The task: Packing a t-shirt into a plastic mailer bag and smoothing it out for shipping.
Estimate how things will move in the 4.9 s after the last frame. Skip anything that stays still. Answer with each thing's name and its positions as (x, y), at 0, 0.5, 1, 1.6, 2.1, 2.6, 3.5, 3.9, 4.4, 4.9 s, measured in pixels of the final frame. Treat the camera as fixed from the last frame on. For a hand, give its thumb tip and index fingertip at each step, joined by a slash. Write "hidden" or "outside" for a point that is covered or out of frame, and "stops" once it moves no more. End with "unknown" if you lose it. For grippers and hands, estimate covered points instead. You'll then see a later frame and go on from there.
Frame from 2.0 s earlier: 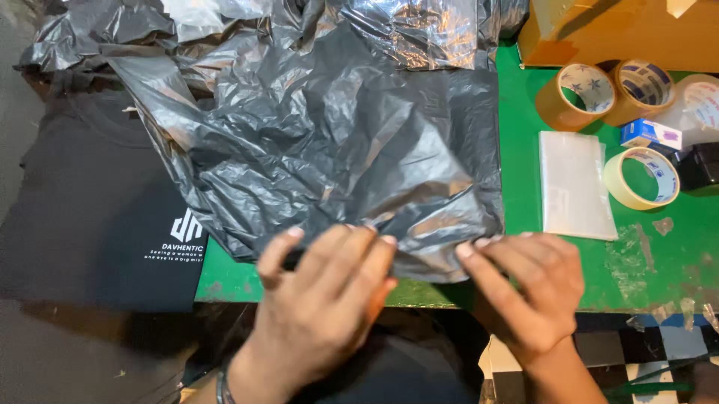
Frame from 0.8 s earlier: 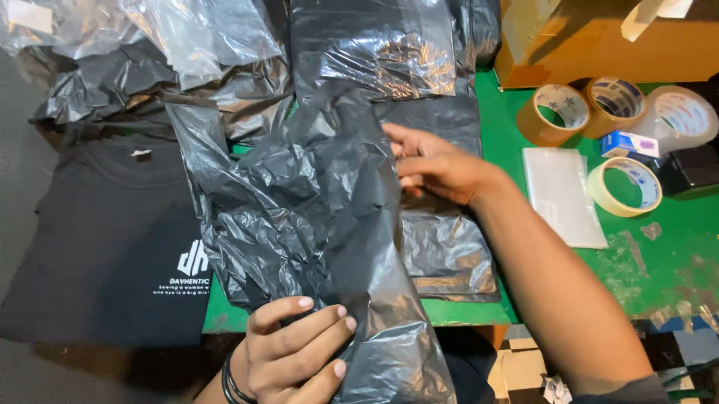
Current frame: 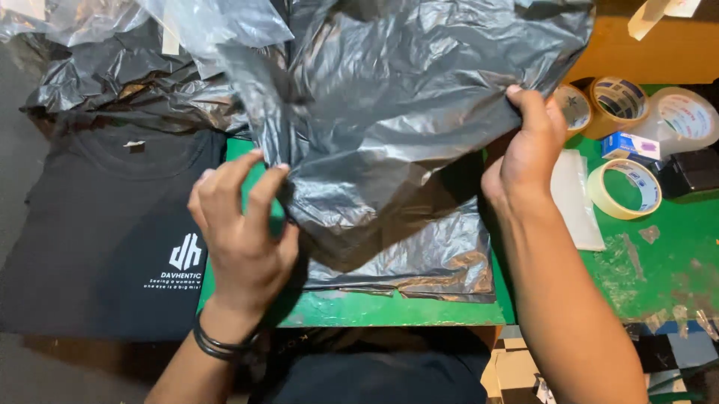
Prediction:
black plastic bag: (393, 101) (380, 124) (365, 105) (362, 91) (358, 110) (327, 116) (349, 117) (349, 123) (349, 117) (347, 126)
left hand: (282, 223)/(282, 171) (282, 222)/(308, 206) (271, 210)/(283, 193) (258, 208)/(274, 201) (293, 231)/(301, 222) (229, 199)/(239, 190) (220, 194)/(226, 196) (224, 193)/(216, 177) (232, 192)/(231, 184) (269, 206)/(264, 202)
right hand: (511, 91)/(522, 91) (483, 89)/(490, 90) (459, 104)/(466, 104) (408, 245)/(376, 218) (451, 111)/(500, 42) (447, 113)/(450, 92) (511, 123)/(529, 112) (504, 128)/(516, 140) (449, 156)/(449, 130) (433, 167)/(440, 151)

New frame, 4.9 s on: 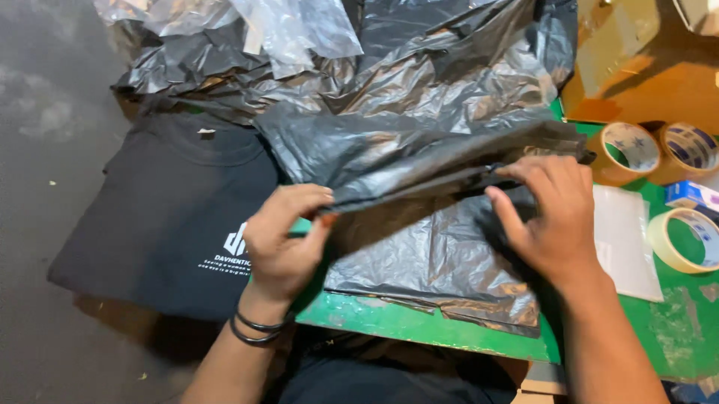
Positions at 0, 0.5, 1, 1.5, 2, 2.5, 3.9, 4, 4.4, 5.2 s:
black plastic bag: (416, 140) (419, 163) (430, 177) (438, 181) (439, 177) (404, 182) (385, 168) (387, 169) (386, 167) (382, 178)
left hand: (330, 207)/(329, 202) (341, 230)/(319, 226) (332, 221)/(331, 213) (313, 214)/(316, 216) (299, 228)/(312, 201) (320, 271)/(338, 266) (276, 248)/(257, 218) (269, 246)/(269, 241) (272, 243)/(262, 223) (278, 281)/(285, 285)
right hand: (491, 191)/(501, 176) (458, 259)/(459, 257) (533, 289)/(531, 285) (507, 333)/(536, 293) (461, 316)/(465, 301) (432, 276)/(442, 228) (553, 185)/(558, 177) (559, 179)/(560, 180) (550, 199)/(564, 185) (435, 185)/(429, 143)

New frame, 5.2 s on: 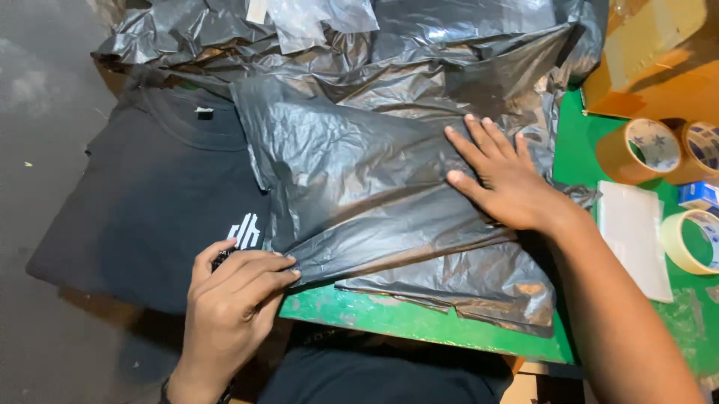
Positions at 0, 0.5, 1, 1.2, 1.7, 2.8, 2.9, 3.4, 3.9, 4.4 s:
black plastic bag: (399, 168) (395, 165) (394, 162) (402, 161) (404, 167) (414, 168) (415, 166) (409, 181) (387, 174) (405, 182)
left hand: (285, 277)/(295, 282) (329, 242)/(293, 185) (343, 197)/(309, 129) (348, 144)/(312, 78) (338, 144)/(301, 77) (353, 284)/(358, 243) (344, 274)/(344, 233) (268, 85)/(235, 69) (248, 99)/(219, 52) (344, 132)/(335, 79)
right hand: (452, 177)/(446, 131) (377, 150)/(376, 95) (385, 127)/(388, 69) (386, 125)/(392, 67) (441, 111)/(454, 56) (544, 243)/(536, 237) (540, 251)/(536, 244) (488, 114)/(497, 87) (482, 108)/(501, 64) (386, 131)/(391, 68)

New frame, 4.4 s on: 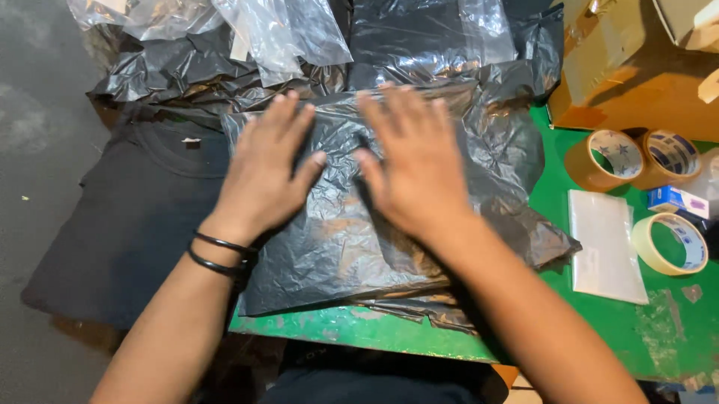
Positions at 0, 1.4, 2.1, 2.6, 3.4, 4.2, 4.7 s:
black plastic bag: (382, 202) (382, 203) (380, 204) (376, 198) (347, 183) (341, 176) (326, 176)
folded black t-shirt in clear wrapper: (433, 39) (433, 39) (433, 39) (433, 39) (433, 39) (454, 63) (586, 124)
left hand: (323, 158)/(313, 111) (372, 115)/(366, 104) (361, 108)/(349, 105) (319, 99)/(320, 100) (435, 211)/(443, 173) (419, 220)/(425, 177) (419, 219)/(422, 180)
right hand: (360, 156)/(361, 100) (423, 106)/(433, 102) (429, 102)/(442, 95) (464, 140)/(480, 149) (441, 177)/(447, 185) (512, 58)/(520, 68) outside

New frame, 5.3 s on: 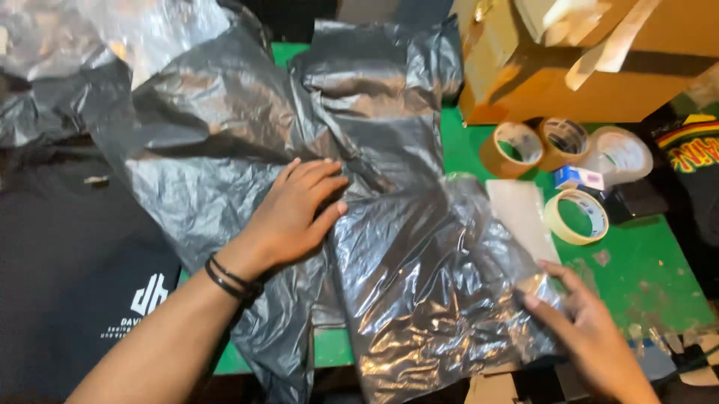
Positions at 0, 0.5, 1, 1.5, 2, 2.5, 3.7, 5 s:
folded black t-shirt in clear wrapper: (444, 286) (442, 284) (435, 269) (424, 274) (420, 277) (408, 259) (350, 248) (358, 256)
left hand: (345, 206)/(348, 184) (360, 231)/(343, 215) (348, 213)/(340, 202) (349, 217)/(341, 173) (344, 222)/(343, 173) (348, 223)/(334, 147) (326, 178)/(338, 165) (316, 177)/(329, 145)
right hand: (529, 300)/(533, 264) (514, 291)/(519, 276) (512, 285)/(517, 263) (503, 278)/(506, 254) (482, 263)/(499, 239) (469, 261)/(482, 226) (314, 389)/(302, 301) (374, 262)/(373, 217)

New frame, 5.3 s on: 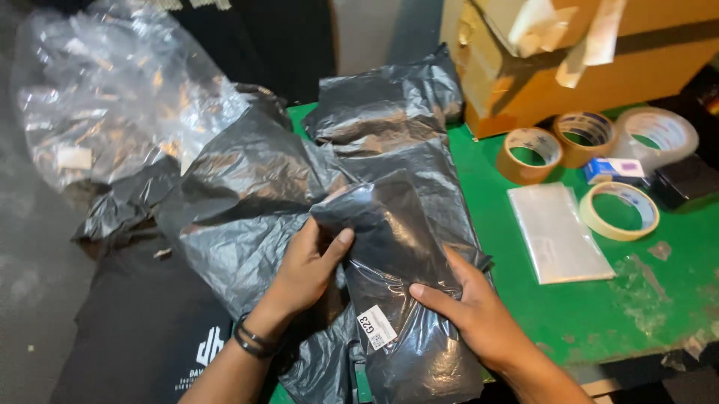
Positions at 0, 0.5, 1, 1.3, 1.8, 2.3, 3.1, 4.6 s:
black plastic bag: (270, 224) (296, 228) (290, 236) (292, 231) (284, 224) (279, 221) (275, 203) (296, 202)
folded black t-shirt in clear wrapper: (399, 292) (449, 256) (483, 342) (458, 361) (419, 352) (416, 342) (422, 312) (436, 284)
left hand: (348, 232)/(346, 195) (367, 284)/(358, 282) (352, 260)/(345, 265) (336, 253)/(335, 257) (335, 246)/(328, 255) (334, 247)/(331, 253) (304, 239)/(300, 238) (308, 333)/(309, 341)
right hand: (412, 288)/(406, 242) (467, 261)/(460, 224) (495, 331)/(473, 292) (481, 367)/(451, 329) (420, 338)/(399, 307) (403, 325)/(391, 263) (421, 275)/(404, 245) (454, 264)/(440, 261)

